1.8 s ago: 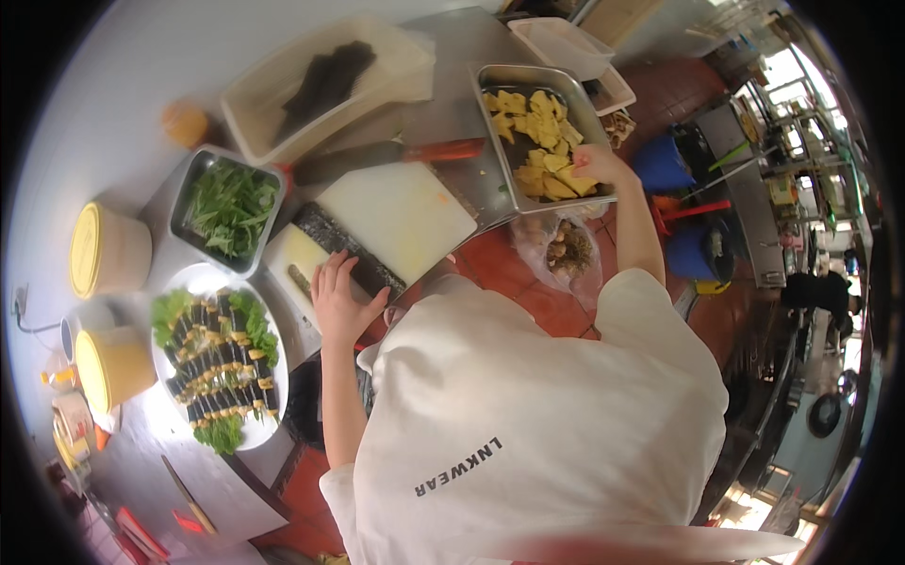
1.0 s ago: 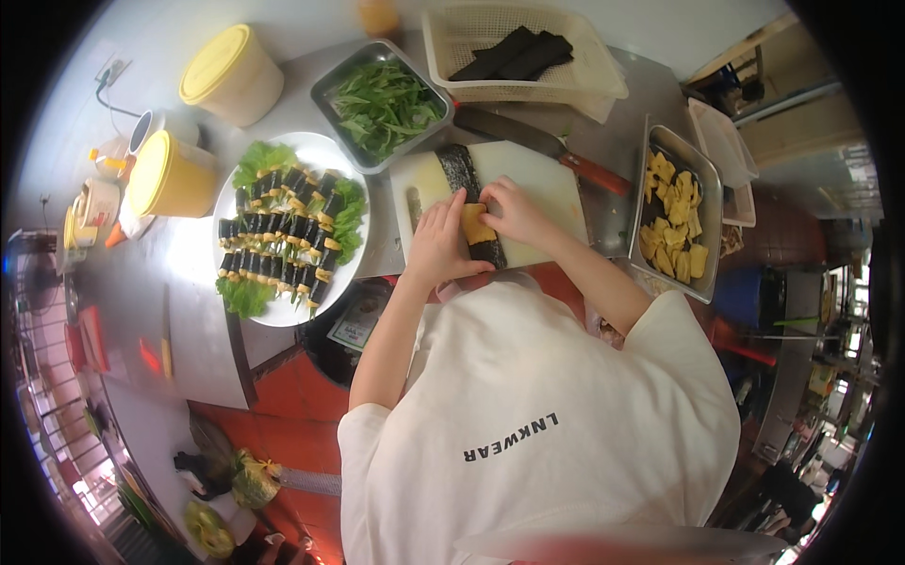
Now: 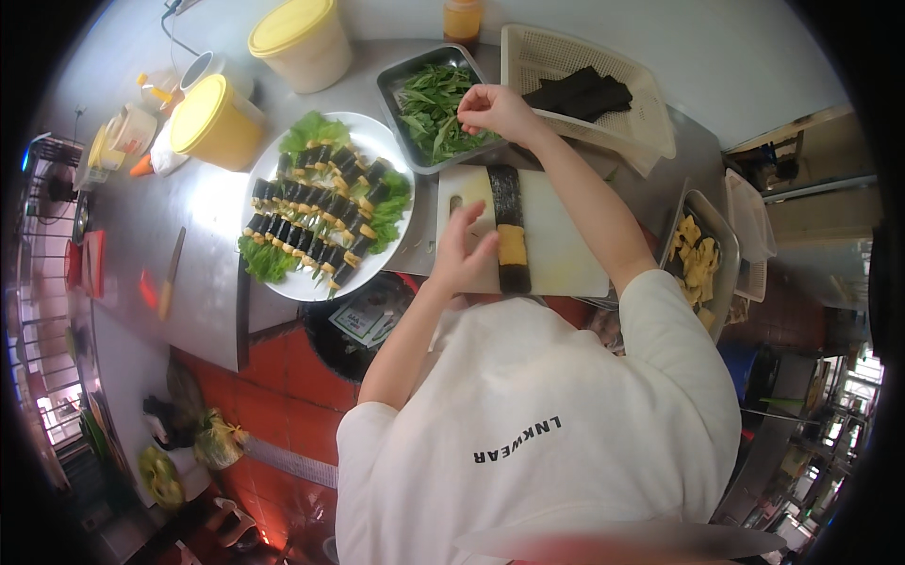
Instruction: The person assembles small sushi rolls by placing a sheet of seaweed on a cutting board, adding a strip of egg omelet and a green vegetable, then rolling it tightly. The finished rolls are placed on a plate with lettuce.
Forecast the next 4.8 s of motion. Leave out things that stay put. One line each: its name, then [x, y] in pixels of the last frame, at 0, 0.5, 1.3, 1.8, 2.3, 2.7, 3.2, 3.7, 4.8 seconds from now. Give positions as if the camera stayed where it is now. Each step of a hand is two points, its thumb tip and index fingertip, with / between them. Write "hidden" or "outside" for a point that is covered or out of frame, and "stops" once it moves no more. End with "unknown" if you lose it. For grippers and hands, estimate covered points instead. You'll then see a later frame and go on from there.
dark seaweed strip: [509, 222] [509, 222] [507, 221] [507, 218] [506, 213] [507, 208] [507, 206] [506, 206] [504, 194]
green vegetable sprig: [461, 124] [494, 236] [510, 250] [510, 248] hidden hidden hidden hidden hidden
left hand: [491, 235]/[477, 201] [505, 236]/[506, 219] [496, 265]/[507, 249] [508, 268]/[504, 250] [504, 247]/[505, 236] [497, 242]/[500, 230] [500, 241]/[503, 229] [499, 242]/[505, 226] [498, 214]/[500, 204]
right hand: [459, 117]/[461, 117] [510, 233]/[504, 229] [523, 292]/[520, 275] [520, 257]/[522, 251] [515, 253]/[516, 242] [515, 252]/[513, 239] [515, 248]/[512, 234] [515, 231]/[509, 219] [512, 219]/[507, 206]

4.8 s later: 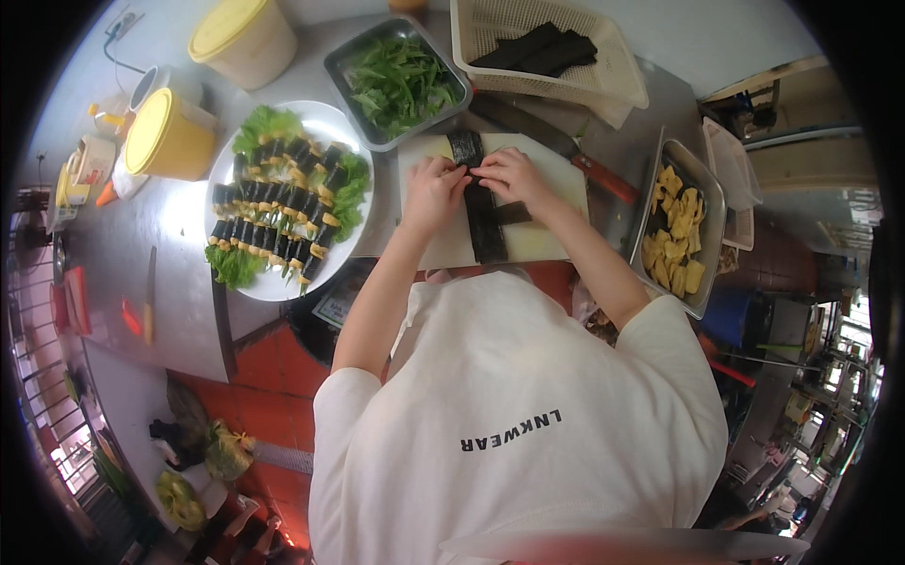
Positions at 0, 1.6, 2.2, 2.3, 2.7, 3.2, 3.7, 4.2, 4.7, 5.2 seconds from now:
dark seaweed strip: [468, 160] [457, 140] [459, 135] [458, 150] [325, 149] [241, 164] stops
dark seaweed strip: hidden [480, 203] [480, 203] [480, 203] [525, 176] [518, 181] [492, 201] [478, 196] stops
dark seaweed strip: hidden hidden hidden [474, 198] [474, 198] [474, 198] [474, 198] [518, 168] [509, 180] [511, 193]
left hand: [465, 181]/[466, 170] [452, 152]/[453, 137] [432, 152]/[436, 153] [436, 150]/[444, 153] [331, 148]/[323, 144] [265, 152]/[257, 150] [453, 186]/[447, 170] [463, 176]/[461, 152] [477, 194]/[468, 171] [486, 234]/[466, 166]
right hand: [481, 184]/[474, 172] [471, 147]/[462, 139] [463, 142]/[459, 127] [463, 159]/[456, 142] [510, 161]/[513, 142] [519, 193]/[520, 175] [501, 182]/[494, 158] [490, 211]/[488, 176] [491, 208]/[495, 185] [503, 187]/[500, 177]

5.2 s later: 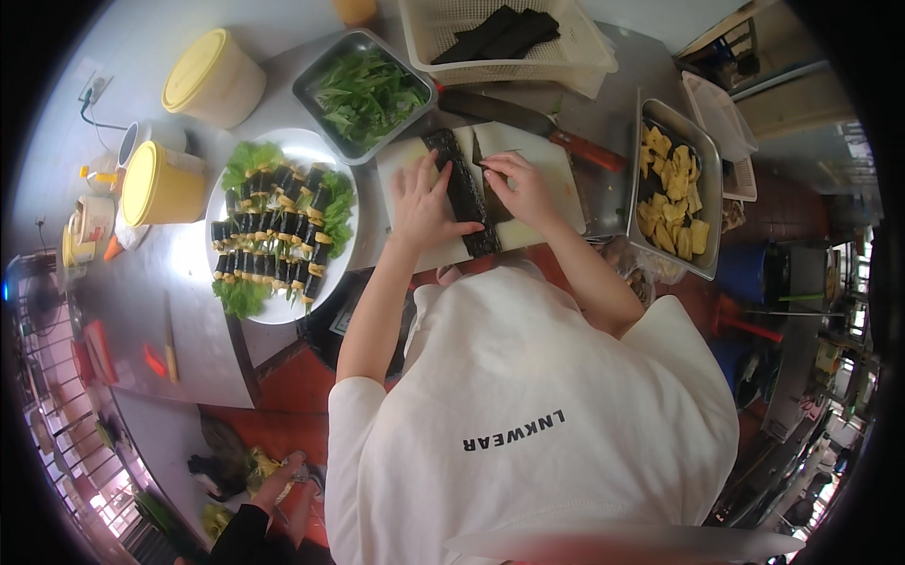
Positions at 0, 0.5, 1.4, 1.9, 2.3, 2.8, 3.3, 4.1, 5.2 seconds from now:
dark seaweed strip: [488, 184] [472, 176] [462, 182] [475, 192] [474, 186] [486, 188] [479, 187] [477, 185] hidden
left hand: [478, 228]/[448, 165] [475, 228]/[442, 155] [477, 229]/[448, 159] [472, 236]/[452, 159] [465, 238]/[465, 173] [474, 238]/[473, 186] [472, 239]/[467, 195] stops
right hand: [487, 179]/[482, 169] [465, 194]/[460, 171] [478, 201]/[479, 166] [486, 193]/[485, 181] [487, 224]/[482, 197] [481, 158]/[482, 132] [472, 161]/[469, 143] [472, 165]/[472, 149] [440, 137]/[440, 115]

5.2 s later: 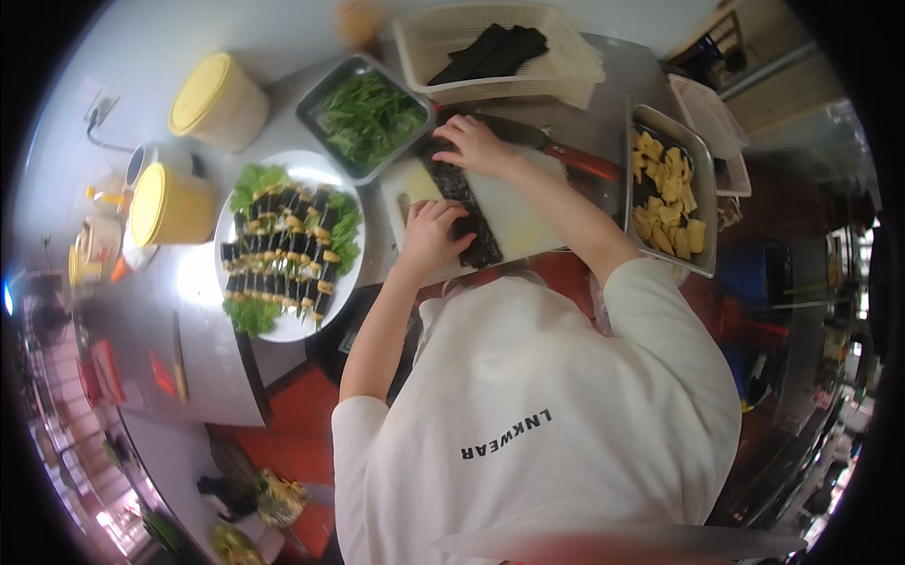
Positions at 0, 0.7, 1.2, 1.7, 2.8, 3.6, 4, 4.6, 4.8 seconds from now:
yellow omelet strip: hidden hidden hidden [674, 184] [464, 218] stops
left hand: [467, 237]/[463, 216] [467, 250]/[451, 195] [466, 249]/[450, 197] [471, 249]/[454, 196] [485, 256]/[452, 183] [478, 231]/[455, 189] [475, 229]/[451, 190] stops
right hand: [437, 156]/[435, 134] [666, 238]/[673, 209] [651, 224]/[660, 205] [679, 187]/[680, 181] [474, 216]/[467, 207] [376, 113]/[375, 114] [374, 121]/[370, 116] stops

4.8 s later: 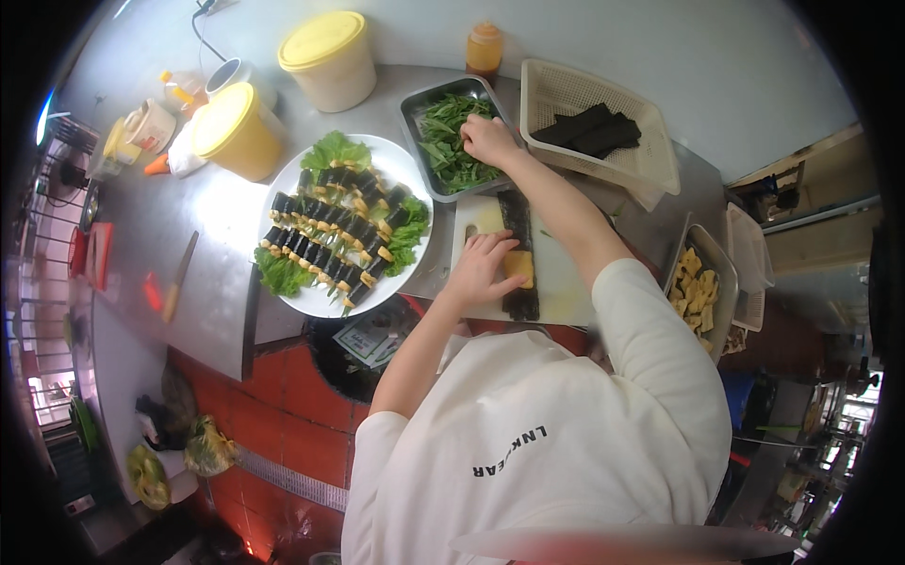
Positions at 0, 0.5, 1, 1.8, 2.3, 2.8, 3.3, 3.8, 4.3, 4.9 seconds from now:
dark seaweed strip: [518, 246] [518, 246] [518, 246] [518, 246] [517, 246] [517, 236] [517, 234] [518, 231] [517, 229] [516, 223]
green vegetable sprig: [462, 140] [474, 174] [501, 232] [517, 269] [510, 270] hidden hidden hidden hidden hidden
left hand: [522, 278]/[513, 241] [480, 224]/[466, 201] [507, 244]/[509, 221] [502, 277]/[507, 272] [507, 282]/[507, 274] [507, 282]/[506, 274] [508, 269]/[509, 262] [508, 261]/[510, 253] [506, 262]/[509, 251] [509, 255]/[512, 243]
right hand: [467, 141]/[465, 141] [480, 174]/[482, 170] [510, 240]/[505, 239] [526, 286]/[526, 276] [522, 310]/[522, 303] [522, 279]/[525, 275] [518, 284]/[520, 273] [521, 276]/[520, 262] [520, 265]/[517, 254] [520, 255]/[517, 242]

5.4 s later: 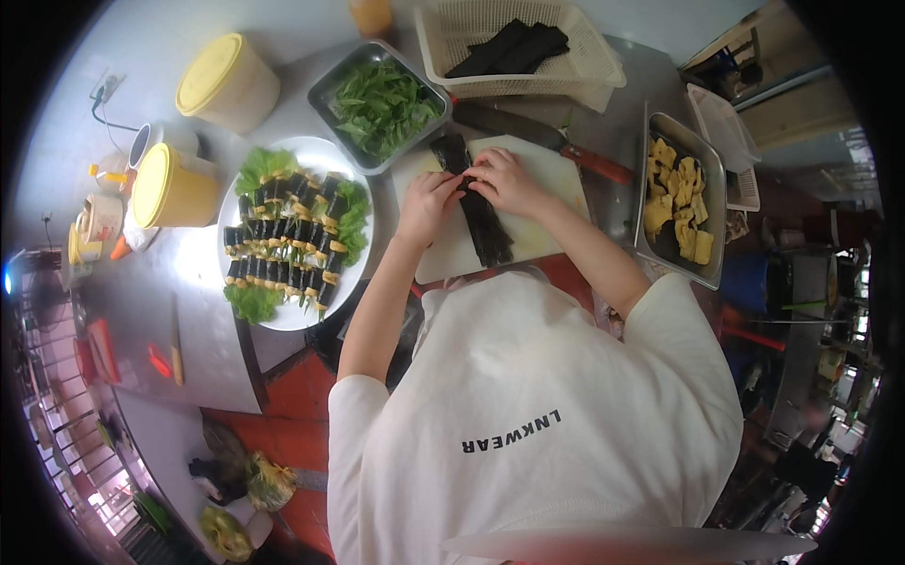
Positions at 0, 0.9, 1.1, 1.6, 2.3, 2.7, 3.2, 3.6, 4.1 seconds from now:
dark seaweed strip: [458, 164] [457, 153] [455, 158] [452, 151] [313, 197] hidden hidden hidden hidden
dark seaweed strip: [484, 223] [484, 223] [484, 223] [484, 223] [483, 198] [482, 193] [480, 202] stops
left hand: [460, 196]/[461, 181] [452, 172]/[454, 160] [451, 173]/[452, 160] [441, 152]/[434, 151] [316, 198]/[308, 193] [477, 215]/[481, 200] [475, 224]/[466, 219] [463, 234]/[458, 213] [467, 239]/[463, 212]
right hand: [473, 188]/[467, 173] [467, 171]/[461, 159] [466, 169]/[459, 155] [466, 160]/[456, 145] [486, 187]/[472, 175] [480, 185]/[465, 171] [619, 163]/[619, 156] [664, 237]/[666, 232] [706, 217]/[712, 211]

